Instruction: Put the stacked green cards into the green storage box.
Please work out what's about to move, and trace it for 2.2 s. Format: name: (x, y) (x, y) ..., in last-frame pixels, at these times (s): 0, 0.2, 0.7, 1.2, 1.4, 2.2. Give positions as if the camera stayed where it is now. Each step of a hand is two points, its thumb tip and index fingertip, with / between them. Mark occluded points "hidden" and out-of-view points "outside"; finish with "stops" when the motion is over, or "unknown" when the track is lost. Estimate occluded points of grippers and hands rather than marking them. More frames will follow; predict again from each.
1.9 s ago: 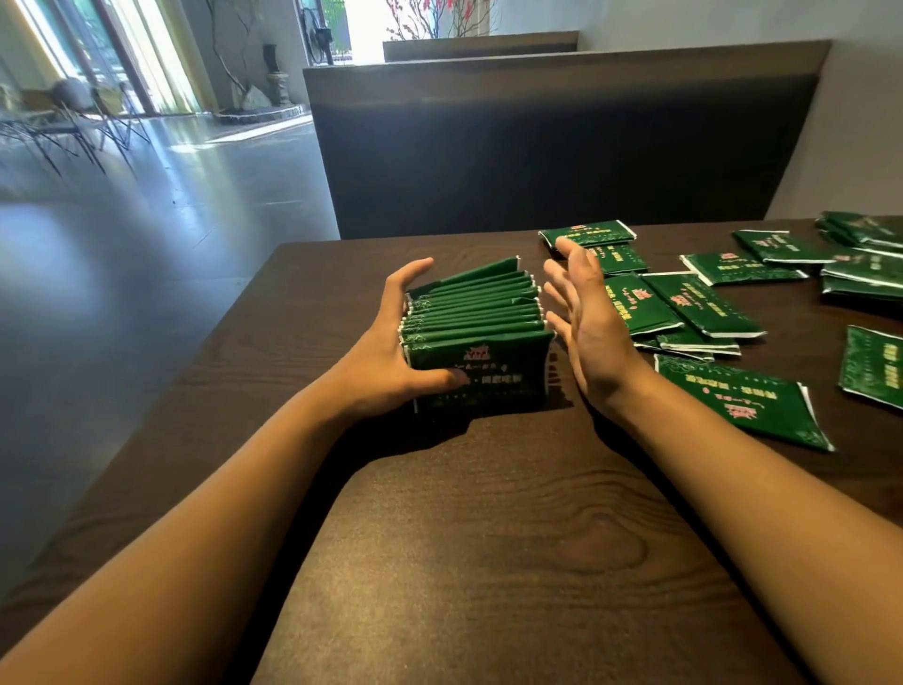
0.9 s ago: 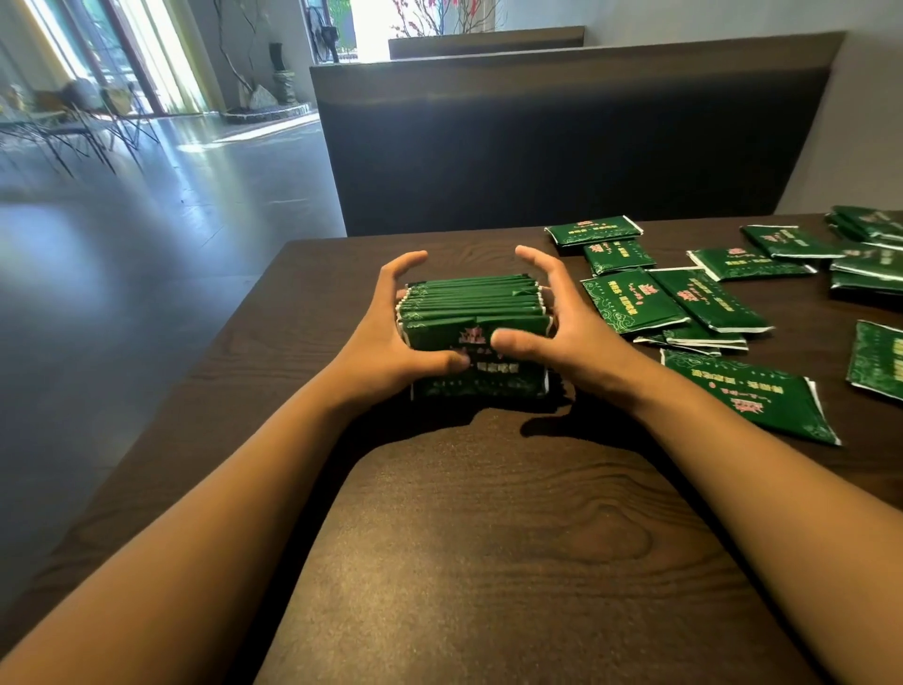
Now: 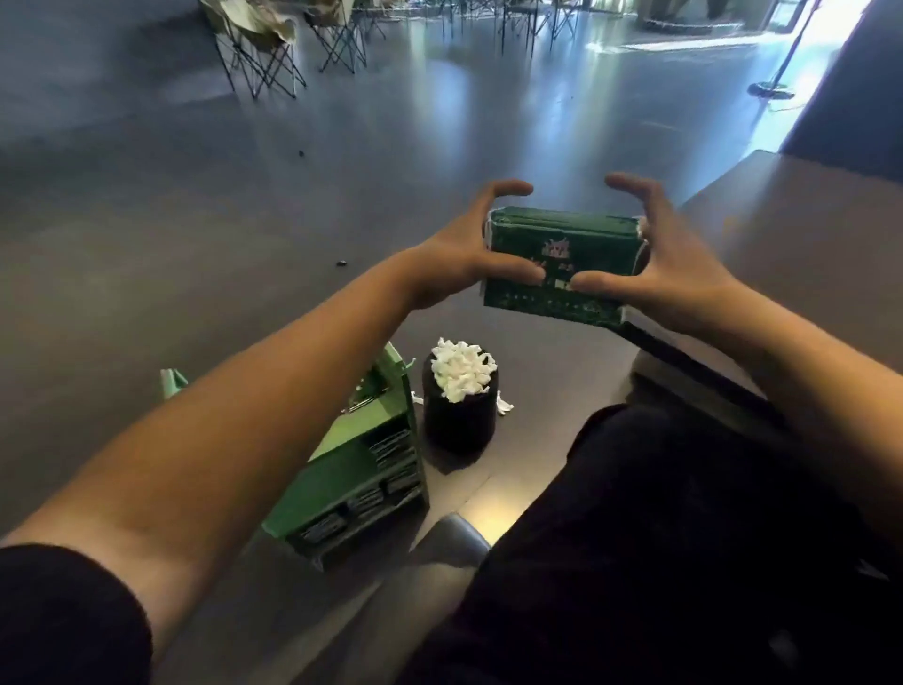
stack of green cards: (562, 266) (438, 319) (388, 485) (360, 495) (351, 493) (343, 484)
left hand: (535, 283)/(528, 203) (416, 344)/(415, 268) (371, 489)/(376, 475) (329, 479)/(313, 494) (340, 475)/(330, 489) (328, 462)/(331, 461)
right hand: (570, 287)/(600, 184) (439, 343)/(456, 240) (388, 488)/(408, 454) (341, 487)/(369, 489) (335, 477)/(363, 488) (343, 471)/(345, 472)

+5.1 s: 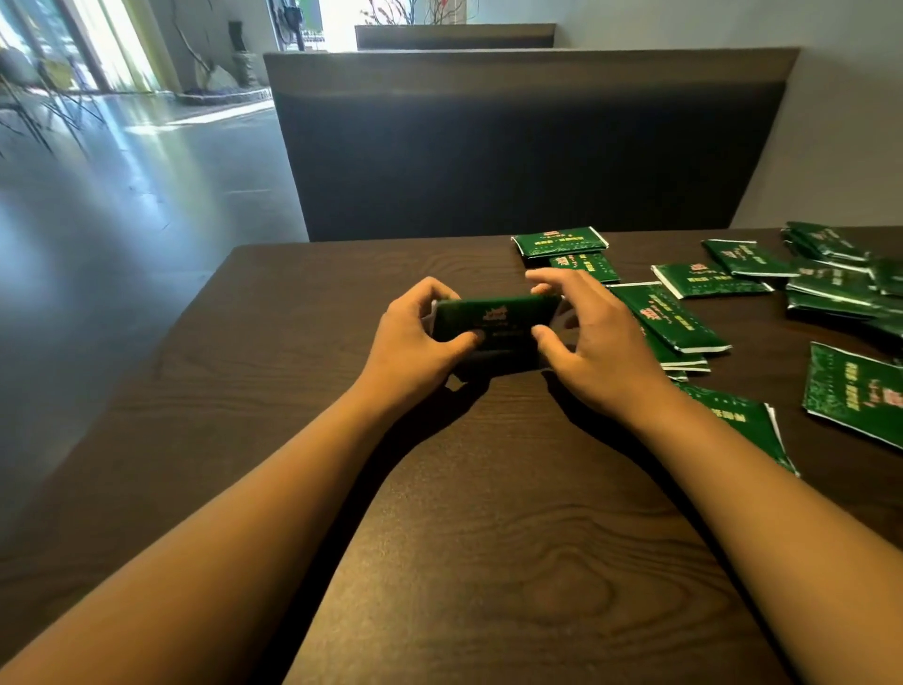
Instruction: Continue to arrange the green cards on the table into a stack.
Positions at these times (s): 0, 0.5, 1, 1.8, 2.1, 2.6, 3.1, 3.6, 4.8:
stack of green cards: (494, 333) (481, 320) (482, 318) (502, 306) (500, 329) (437, 290) (430, 292) (448, 307) (483, 321)
green card packet: (674, 318) (648, 300) (626, 303) (529, 332) (503, 334) hidden hidden hidden hidden
green card packet: (559, 242) (559, 242) (559, 242) (559, 242) (559, 242) (559, 242) (531, 272) (551, 314) (488, 329)
left hand: (475, 335)/(464, 312) (457, 321)/(451, 299) (456, 315)/(450, 299) (469, 299)/(475, 310) (492, 350)/(487, 306) (440, 316)/(417, 282) (436, 308)/(416, 282) (439, 311)/(430, 294) (469, 325)/(456, 293)
right hand: (536, 329)/(528, 275) (623, 329)/(654, 308) (643, 298)/(626, 280) (545, 338)/(553, 302) (530, 352)/(524, 284) (540, 283)/(561, 247) (536, 288)/(538, 264) (566, 335)/(548, 304) (522, 330)/(544, 274)

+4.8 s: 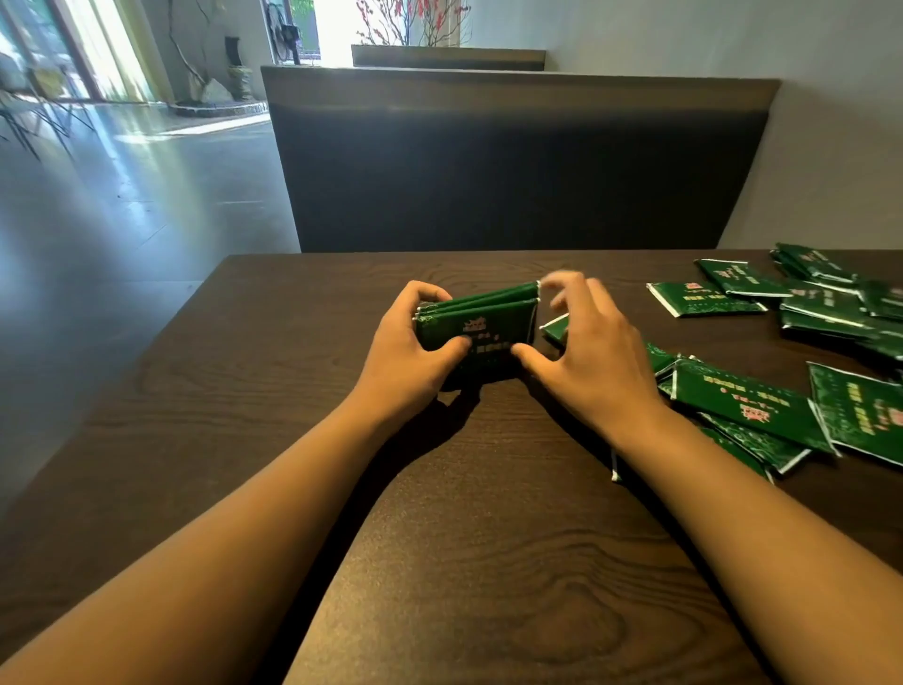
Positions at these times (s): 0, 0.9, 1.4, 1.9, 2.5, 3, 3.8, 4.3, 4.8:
stack of green cards: (480, 335) (460, 328) (460, 326) (462, 322) (485, 336) (483, 334) (461, 323) (458, 329) (462, 331)
green card packet: (559, 331) (567, 329) (583, 294) (502, 351) (488, 344) hidden hidden hidden hidden
green card packet: hidden hidden (639, 359) (639, 359) (639, 359) (639, 359) (551, 347) (559, 328) (562, 333)
left hand: (464, 339)/(450, 305) (449, 335)/(421, 291) (437, 326)/(420, 294) (431, 322)/(435, 312) (481, 353)/(464, 304) (460, 343)/(448, 307) (454, 326)/(420, 290) (445, 333)/(418, 295) (442, 328)/(423, 296)
right hand: (518, 345)/(540, 288) (568, 349)/(577, 302) (619, 298)/(603, 280) (534, 351)/(513, 311) (513, 351)/(502, 284) (534, 330)/(552, 272) (533, 374)/(545, 321) (583, 320)/(580, 323) (597, 297)/(585, 298)

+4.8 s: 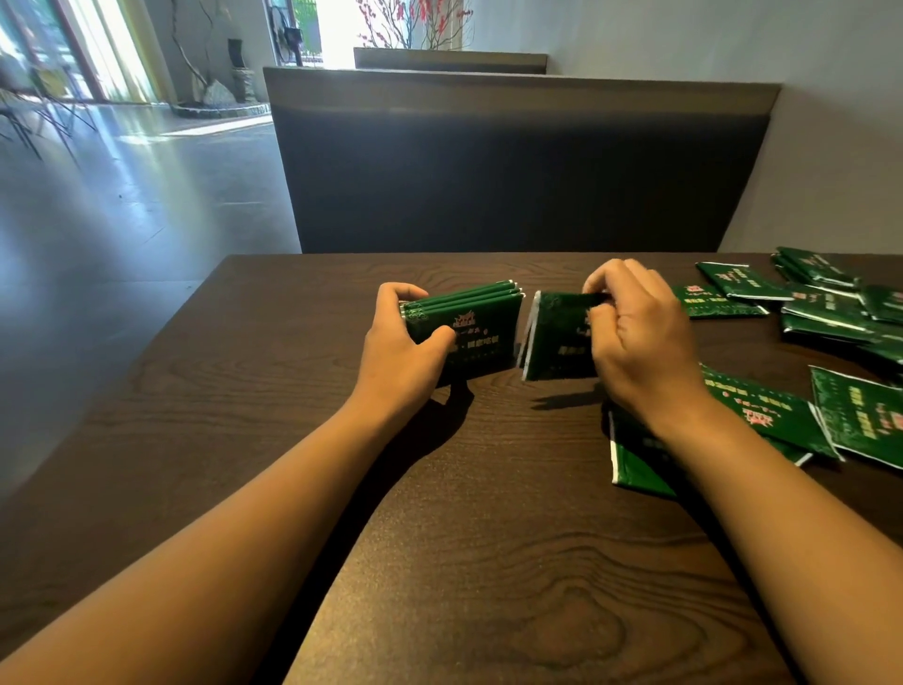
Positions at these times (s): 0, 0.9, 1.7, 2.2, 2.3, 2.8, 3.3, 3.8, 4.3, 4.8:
stack of green cards: (464, 333) (489, 341) (509, 361) (505, 357) (500, 356) (512, 358) (515, 362) (509, 363) (480, 349) (473, 352)
green card packet: (567, 336) (501, 355) hidden hidden hidden hidden hidden hidden hidden hidden
green card packet: (641, 463) hidden (617, 460) (554, 399) (552, 393) (518, 372) hidden hidden hidden hidden
green card packet: (769, 411) (769, 411) (769, 411) (769, 411) (769, 411) (769, 411) (769, 411) (750, 413) (587, 381) (585, 388)
left hand: (444, 330)/(426, 298) (487, 362)/(471, 302) (495, 382)/(473, 324) (485, 376)/(470, 322) (479, 375)/(465, 322) (518, 385)/(481, 309) (502, 392)/(481, 310) (492, 383)/(468, 315) (471, 370)/(439, 309) (463, 363)/(433, 308)
right hand: (600, 301)/(588, 301) (513, 362)/(499, 298) (632, 503)/(599, 436) (564, 415)/(546, 378) (574, 409)/(552, 371) (539, 368)/(536, 302) (538, 380)/(555, 288) (658, 428)/(659, 350) (595, 404)/(572, 364) (619, 366)/(594, 351)

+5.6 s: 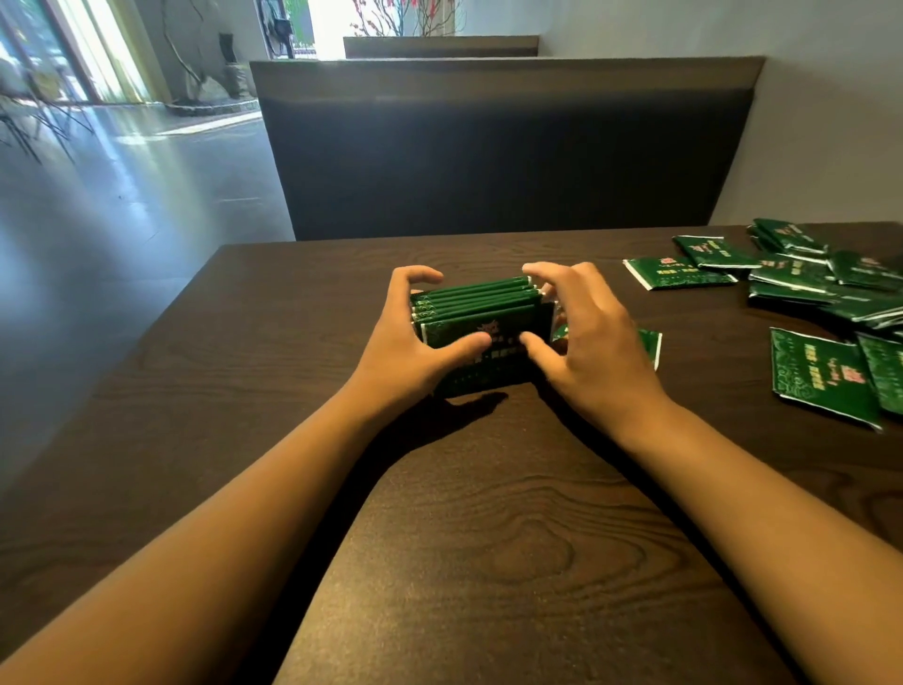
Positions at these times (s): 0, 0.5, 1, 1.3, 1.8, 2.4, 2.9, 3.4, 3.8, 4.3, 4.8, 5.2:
stack of green cards: (480, 329) (487, 333) (475, 331) (479, 327) (467, 325) (464, 322) (460, 311) (478, 308) (499, 336) (502, 329) (597, 294) (792, 306)
green card packet: (638, 347) (638, 347) (638, 347) (580, 340) (588, 311) (613, 286) (540, 330) (507, 350) (506, 350) hidden hidden hidden
left hand: (483, 336)/(443, 279) (476, 360)/(459, 275) (462, 347)/(435, 272) (467, 346)/(434, 271) (453, 339)/(424, 277) (454, 335)/(423, 276) (460, 327)/(431, 279) (474, 346)/(446, 274) (485, 365)/(464, 276) (498, 373)/(475, 269) (599, 335)/(573, 245) (782, 334)/(746, 249)
right hand: (525, 334)/(528, 266) (515, 360)/(511, 269) (543, 355)/(576, 271) (561, 364)/(579, 311) (603, 311)/(600, 304) (626, 289)/(626, 285) (569, 355)/(568, 332) (503, 383)/(536, 273) (532, 335)/(573, 248) (515, 363)/(542, 254) (633, 262)/(651, 222) outside

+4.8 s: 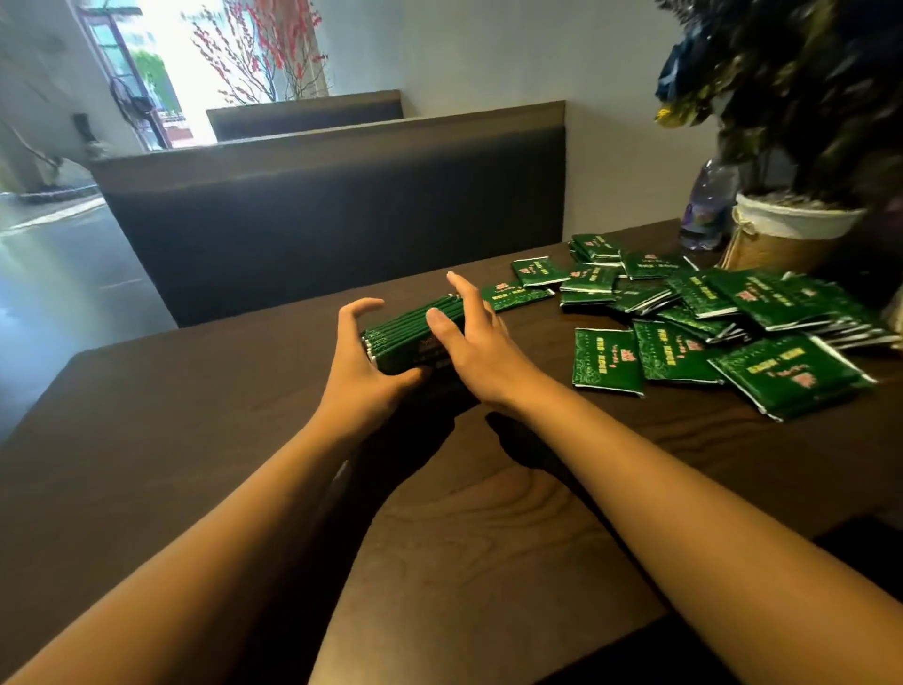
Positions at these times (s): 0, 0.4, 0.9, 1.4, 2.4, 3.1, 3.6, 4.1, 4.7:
stack of green cards: (416, 339) (559, 319) (575, 334) (525, 339) (227, 374) (215, 406) (205, 400) (228, 416) (215, 414)
pile of green card packets: (790, 374) (790, 374) (741, 382) (676, 398) (407, 371) (419, 390) stops
green card packet: hidden hidden (708, 309) (634, 337) (361, 334) (349, 313) (271, 404) (237, 428) hidden
green card packet: (677, 352) (677, 352) (667, 354) (606, 365) (284, 362) (174, 394) stops
left hand: (426, 371)/(388, 302) (557, 341)/(517, 282) (579, 353)/(534, 300) (524, 351)/(487, 298) (237, 385)/(167, 345) (222, 438)/(155, 378) (240, 445)/(157, 368) (244, 444)/(173, 367) (226, 436)/(153, 373)
right hand: (432, 309)/(449, 272) (673, 332)/(713, 296) (681, 359)/(700, 323) (602, 387)/(616, 349) (355, 372)/(366, 348) (383, 319)/(374, 310) (311, 392)/(285, 372) (270, 437)/(244, 341) (267, 397)/(271, 328)

